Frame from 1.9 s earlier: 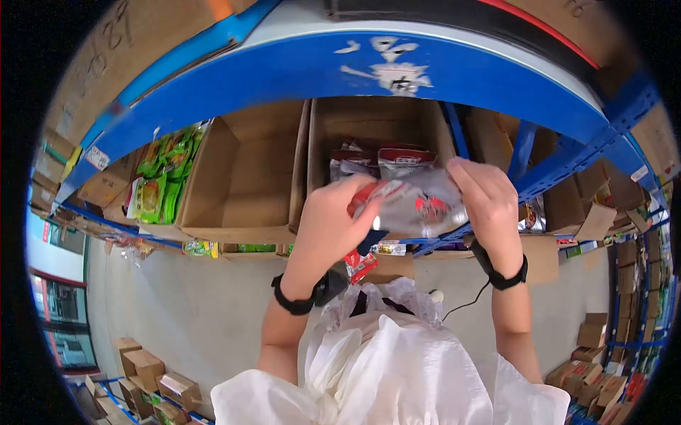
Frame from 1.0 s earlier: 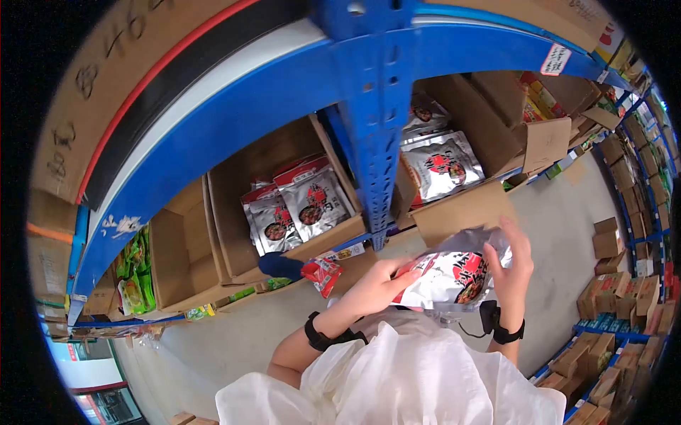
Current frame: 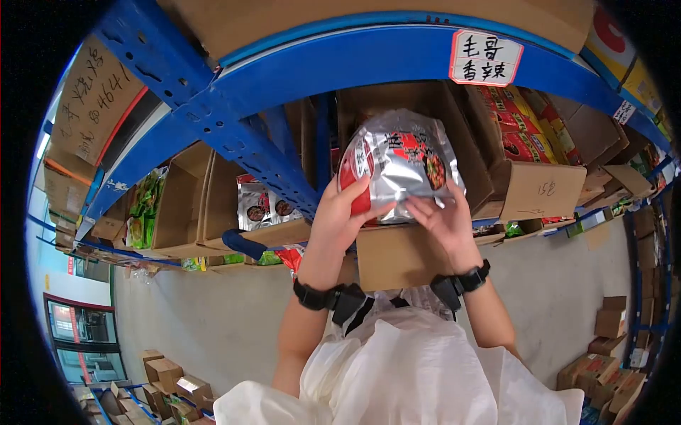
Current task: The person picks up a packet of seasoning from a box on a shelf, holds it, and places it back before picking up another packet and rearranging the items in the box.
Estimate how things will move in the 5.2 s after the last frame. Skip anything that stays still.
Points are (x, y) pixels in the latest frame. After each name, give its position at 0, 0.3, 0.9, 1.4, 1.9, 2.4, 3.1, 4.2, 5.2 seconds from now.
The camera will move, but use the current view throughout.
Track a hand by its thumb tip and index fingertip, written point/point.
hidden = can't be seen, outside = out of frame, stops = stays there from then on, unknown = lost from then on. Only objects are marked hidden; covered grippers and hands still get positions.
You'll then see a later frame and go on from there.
silver and red seasoning packets: (400, 166) (406, 128) (403, 128) (395, 135) stops
silver and red seasoning packets: (283, 206) (283, 206) (283, 206) (283, 206) (283, 206) (283, 206) (283, 206) (301, 193) (236, 202)
left hand: (366, 177)/(367, 160) (380, 144)/(378, 130) (371, 124)/(376, 126) (388, 147)/(389, 153) (374, 215)/(379, 215) (395, 249)/(390, 223) (312, 253)/(321, 244) (219, 216)/(222, 216) (217, 219)/(212, 200)
right hand: (449, 181)/(430, 181) (437, 147)/(431, 145) (430, 132)/(430, 132) (428, 138)/(419, 142) (453, 216)/(449, 215) (437, 230)/(439, 211) (353, 263)/(357, 251) (285, 173)/(288, 164) (235, 186)/(233, 183)

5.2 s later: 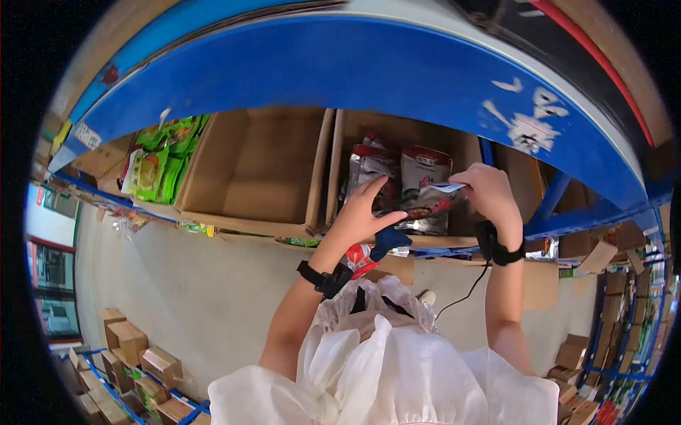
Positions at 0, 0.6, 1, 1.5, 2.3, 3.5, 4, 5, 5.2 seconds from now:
silver and red seasoning packets: (434, 199) (542, 276) (566, 306) (578, 252) (529, 186) (563, 187) (563, 187) (563, 187) (551, 179)
silver and red seasoning packet: (539, 231) (539, 231) (539, 231) (539, 231) (539, 231) (539, 231) (539, 231) (563, 232) (562, 231)
left hand: (400, 213)/(387, 178) (481, 285)/(503, 261) (540, 316)/(529, 316) (569, 258)/(567, 253) (532, 178)/(532, 180) (543, 262)/(553, 250) (538, 257)/(548, 239) (538, 257)/(546, 245) (540, 264)/(548, 253)
right hand: (465, 187)/(458, 180) (551, 276)/(559, 261) (586, 296)/(605, 282) (583, 295)/(585, 281) (569, 296)/(568, 286) (554, 282)/(559, 269) (555, 273)/(560, 261) (582, 241)/(584, 231) (555, 196)/(552, 191)

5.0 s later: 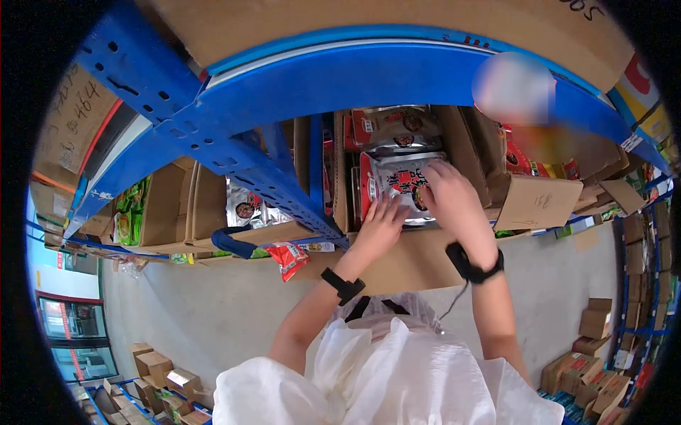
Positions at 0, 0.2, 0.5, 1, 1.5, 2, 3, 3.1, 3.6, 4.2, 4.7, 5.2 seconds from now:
silver and red seasoning packets: (396, 129) (385, 126) (382, 131) (382, 131) (387, 135) (384, 133) (388, 128) stops
left hand: (399, 227)/(406, 208) (392, 235)/(399, 219) (374, 254)/(381, 241) (383, 248)/(388, 232) (385, 237)/(391, 221) (379, 229)/(386, 211) (377, 236)/(373, 234) (377, 238)/(374, 236) (375, 236)/(376, 228) (382, 231)/(385, 220) (379, 237)/(384, 222) (397, 223)/(390, 191)
right hand: (428, 188)/(428, 173) (410, 143)/(406, 138) (410, 136)/(411, 137) (395, 155)/(398, 143) (394, 148)/(393, 145) (402, 152)/(402, 141) (422, 220)/(418, 203) (425, 221)/(423, 214) (426, 237)/(426, 227) (430, 223)/(428, 209) (408, 210)/(410, 169) (403, 216)/(410, 174)

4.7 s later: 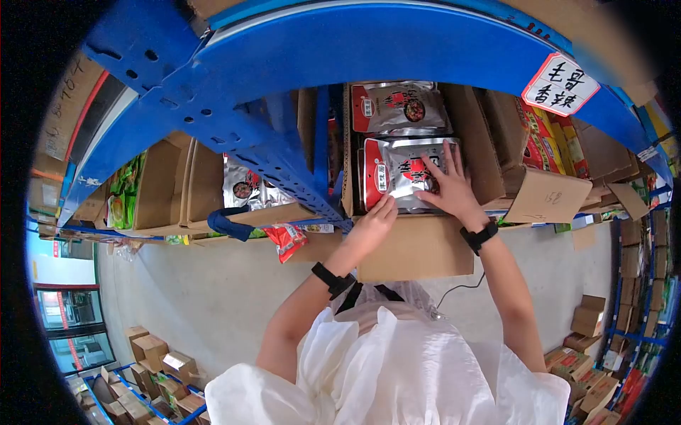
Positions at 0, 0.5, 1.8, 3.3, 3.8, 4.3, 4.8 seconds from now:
silver and red seasoning packet: (411, 173) (409, 173) (426, 174) stops
bunch of silver seasoning packets: (268, 184) (268, 184) (268, 184) (291, 162) (289, 164) (277, 160) (207, 176)
left hand: (386, 222)/(391, 206) (405, 209)/(400, 174) (298, 293)/(292, 284) (206, 200)/(207, 201) (204, 201)/(205, 203) (202, 202)/(202, 201) (188, 228)/(173, 199)
right hand: (418, 196)/(423, 153) (412, 201)/(421, 158) (428, 257)/(433, 234) (269, 174)/(264, 171) (274, 176)/(271, 174) (256, 160)/(258, 160) (186, 212)/(178, 201)

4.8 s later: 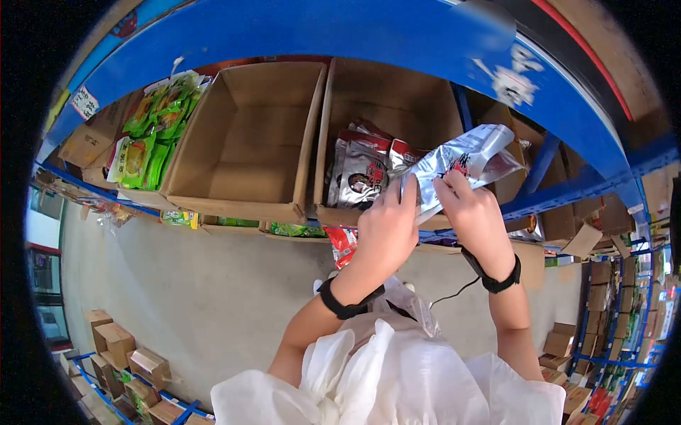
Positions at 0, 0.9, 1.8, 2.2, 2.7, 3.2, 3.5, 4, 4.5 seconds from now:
bunch of silver seasoning packets: (460, 168) (577, 287) (569, 229) (562, 198) (535, 169) (520, 170) (523, 170) (515, 158) (515, 158)
left hand: (410, 220)/(412, 175) (556, 340)/(571, 310) (574, 242)/(569, 240) (558, 202)/(558, 200) (541, 173)/(534, 166) (532, 159)/(528, 171) (550, 178)/(548, 161) (563, 211)/(555, 194) (522, 287)/(515, 277)
right hand: (452, 202)/(443, 184) (571, 329)/(575, 321) (567, 267)/(571, 254) (564, 236)/(564, 227) (575, 267)/(579, 255) (571, 281)/(573, 270) (571, 274)/(573, 263) (569, 280)/(571, 269) (546, 303)/(543, 297)

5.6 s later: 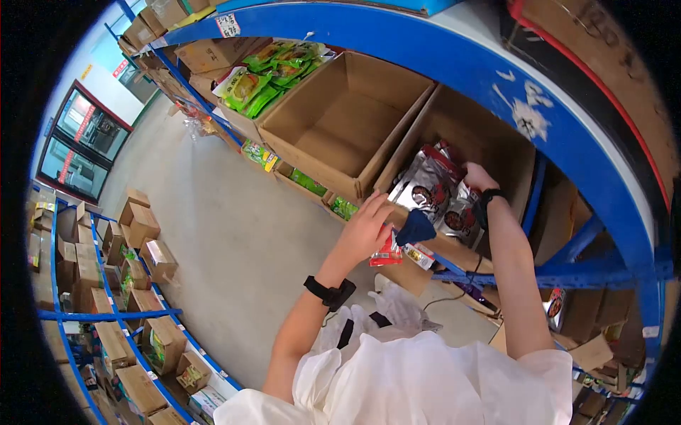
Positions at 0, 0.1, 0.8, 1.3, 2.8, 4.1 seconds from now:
bunch of silver seasoning packets: (462, 208) (460, 210) (461, 212) (455, 170) (418, 377) (499, 413)
left hand: (390, 226)/(393, 208) (391, 221)/(393, 204) (389, 223)/(393, 202) (389, 231)/(391, 206) (398, 389)/(406, 367) outside/(493, 423)
right hand: (464, 178)/(461, 168) (466, 180)/(462, 169) (462, 179)/(466, 178) (484, 157)/(488, 160) outside outside

